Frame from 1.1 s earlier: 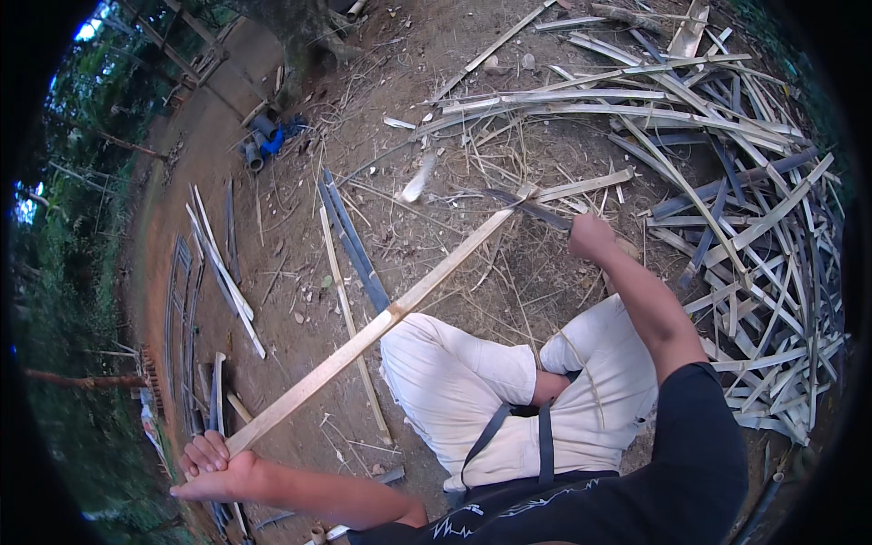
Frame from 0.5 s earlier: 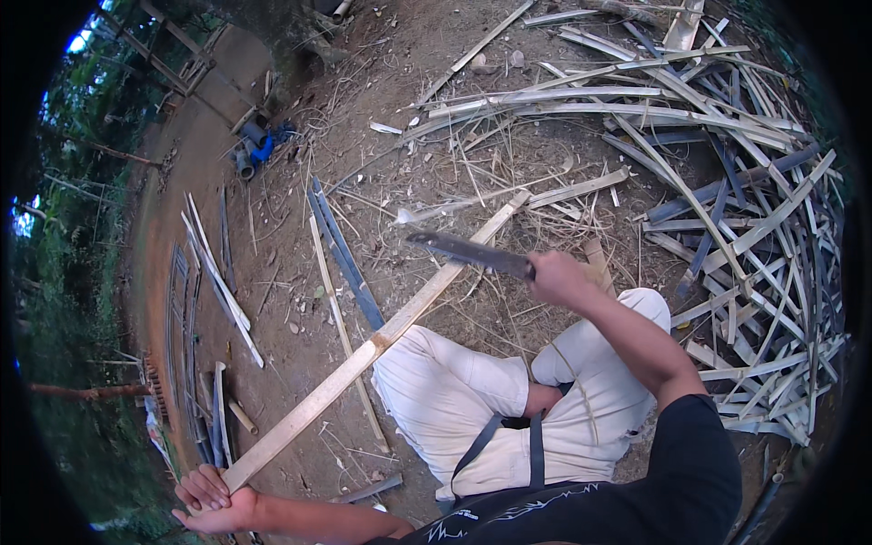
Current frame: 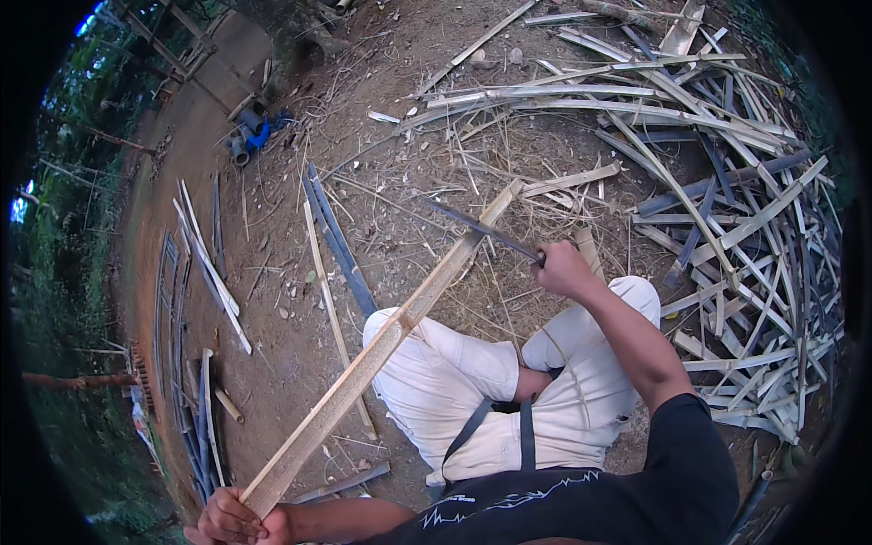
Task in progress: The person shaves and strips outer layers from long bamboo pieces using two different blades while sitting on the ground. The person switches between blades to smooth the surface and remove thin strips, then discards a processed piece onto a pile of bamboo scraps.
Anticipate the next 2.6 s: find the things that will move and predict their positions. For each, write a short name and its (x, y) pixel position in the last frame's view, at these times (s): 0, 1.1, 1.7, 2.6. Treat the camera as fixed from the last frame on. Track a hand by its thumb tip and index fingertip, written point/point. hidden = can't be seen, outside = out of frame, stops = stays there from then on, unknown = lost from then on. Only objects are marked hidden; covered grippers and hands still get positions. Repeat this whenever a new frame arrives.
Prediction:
long pale bamboo slat: (401, 324) (383, 324) (378, 323) (364, 325)
dark steel machete: (493, 233) (489, 219) (521, 193) (448, 270)
left hand: outside (179, 531)/(210, 528) (171, 509)/(199, 510) (177, 496)/(199, 480)
right hand: (532, 273)/(536, 268) (542, 235)/(544, 229) (554, 223)/(557, 218) (513, 273)/(517, 266)

